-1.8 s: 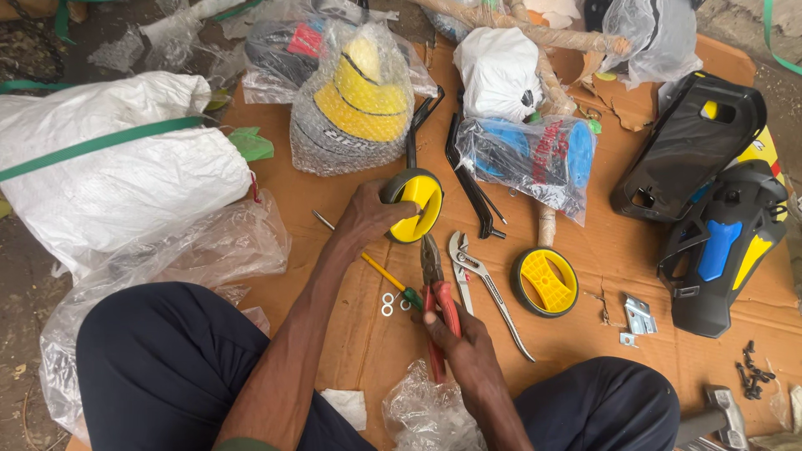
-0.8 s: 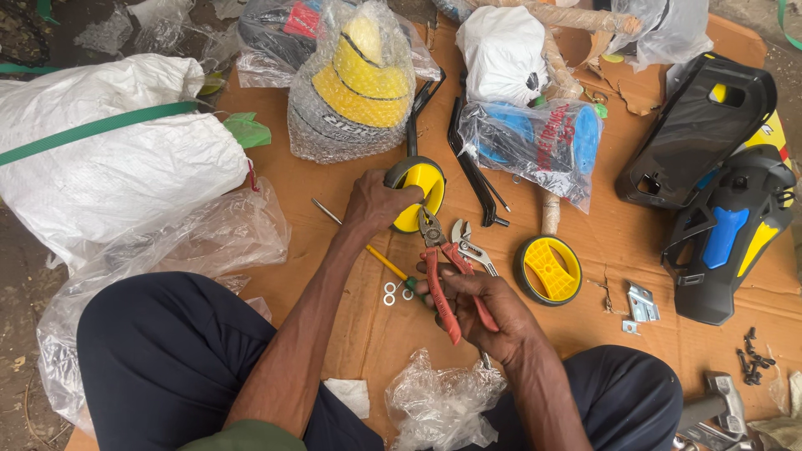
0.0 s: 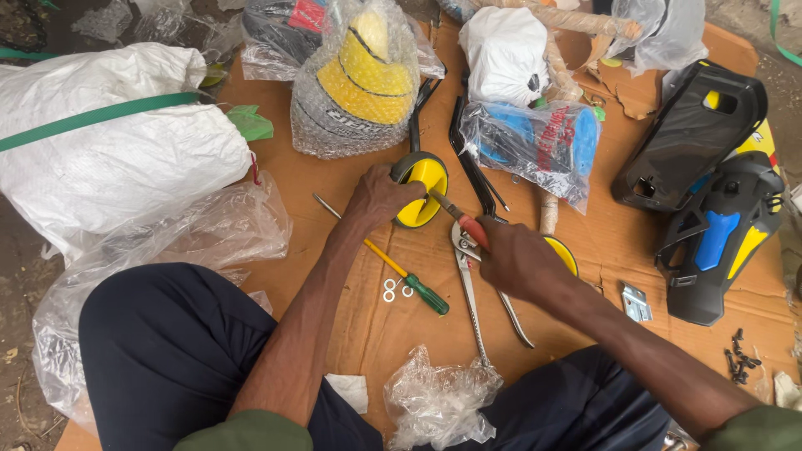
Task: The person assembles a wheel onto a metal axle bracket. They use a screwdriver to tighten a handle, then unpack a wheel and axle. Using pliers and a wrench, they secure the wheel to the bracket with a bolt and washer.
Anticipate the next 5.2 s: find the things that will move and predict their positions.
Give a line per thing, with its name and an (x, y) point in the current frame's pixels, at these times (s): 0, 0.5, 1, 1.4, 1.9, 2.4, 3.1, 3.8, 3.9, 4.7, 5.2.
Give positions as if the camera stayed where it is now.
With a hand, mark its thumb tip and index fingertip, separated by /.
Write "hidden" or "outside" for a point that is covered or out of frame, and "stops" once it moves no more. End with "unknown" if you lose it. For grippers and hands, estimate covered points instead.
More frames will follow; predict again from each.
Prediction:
yellow training wheel on black metal bracket: (419, 189) (422, 193) (460, 182) (455, 182) (458, 193) (429, 201) (389, 167) (408, 168) (403, 170) (410, 182) (415, 184)
red-handled pliers: (466, 223) (483, 261) (494, 270) (490, 265) (486, 284) (477, 286) (424, 317) (374, 320) stops
silver groove-joint pliers: (475, 278) (475, 278) (475, 278) (475, 278) (475, 278) (475, 278) (475, 278) (504, 279) (509, 281) (426, 272) (432, 272)
left hand: (420, 189)/(403, 191) (423, 193)/(422, 190) (457, 200)/(462, 176) (453, 202)/(458, 182) (426, 163)/(455, 170) (415, 147)/(423, 171) (350, 119)/(383, 120) (373, 133)/(384, 136) (364, 128)/(383, 131) (388, 133)/(401, 147) (395, 134)/(407, 149)
right hand: (473, 239)/(481, 237) (481, 273)/(469, 262) (495, 287)/(468, 277) (490, 286)/(464, 274) (476, 308)/(456, 294) (462, 310)/(450, 303) (412, 350)/(423, 306) (479, 293)/(466, 276) (482, 302)/(472, 288) (464, 307)/(406, 269) (452, 296)/(409, 268)

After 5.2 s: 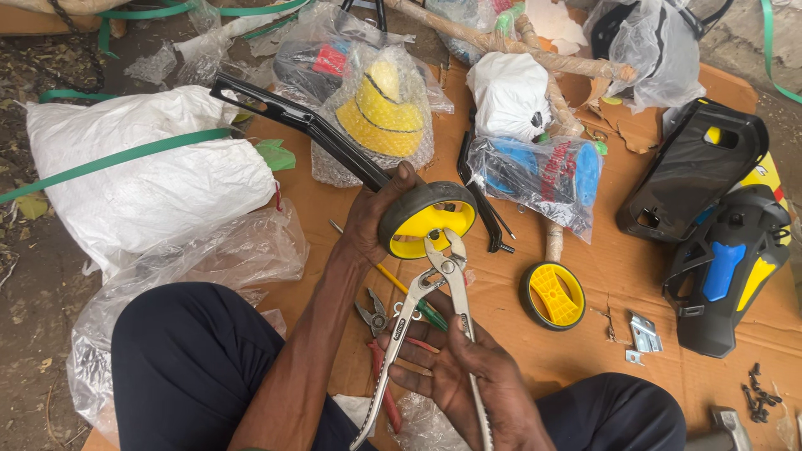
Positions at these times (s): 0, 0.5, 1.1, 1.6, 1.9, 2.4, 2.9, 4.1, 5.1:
yellow training wheel on black metal bracket: (424, 217) (419, 222) (411, 239) (412, 240) (412, 240) (399, 226) (397, 213) (444, 245) (449, 247)
silver groove-joint pliers: (439, 298) (449, 302) (439, 309) (439, 310) (440, 310) (455, 310) (443, 285) (454, 312) (454, 312)
small black hub cap: (449, 210) (449, 210) (449, 210) (449, 210) (449, 210) (449, 210) hidden (469, 250) (467, 258)
left hand: (406, 172)/(416, 185) (409, 159)/(420, 184) (443, 187)/(421, 214) (449, 192)/(425, 221) (450, 192)/(423, 219) (401, 151)/(408, 189) (383, 139)/(385, 171) (460, 198)/(461, 203) (470, 240)/(464, 210)
right hand: (458, 321)/(418, 295) (464, 329)/(428, 307) (463, 334)/(423, 317) (447, 346)/(424, 321) (447, 349)/(427, 327) (448, 335)/(448, 310) (440, 231)/(438, 207) (466, 270)/(480, 251) (451, 273)/(461, 271)

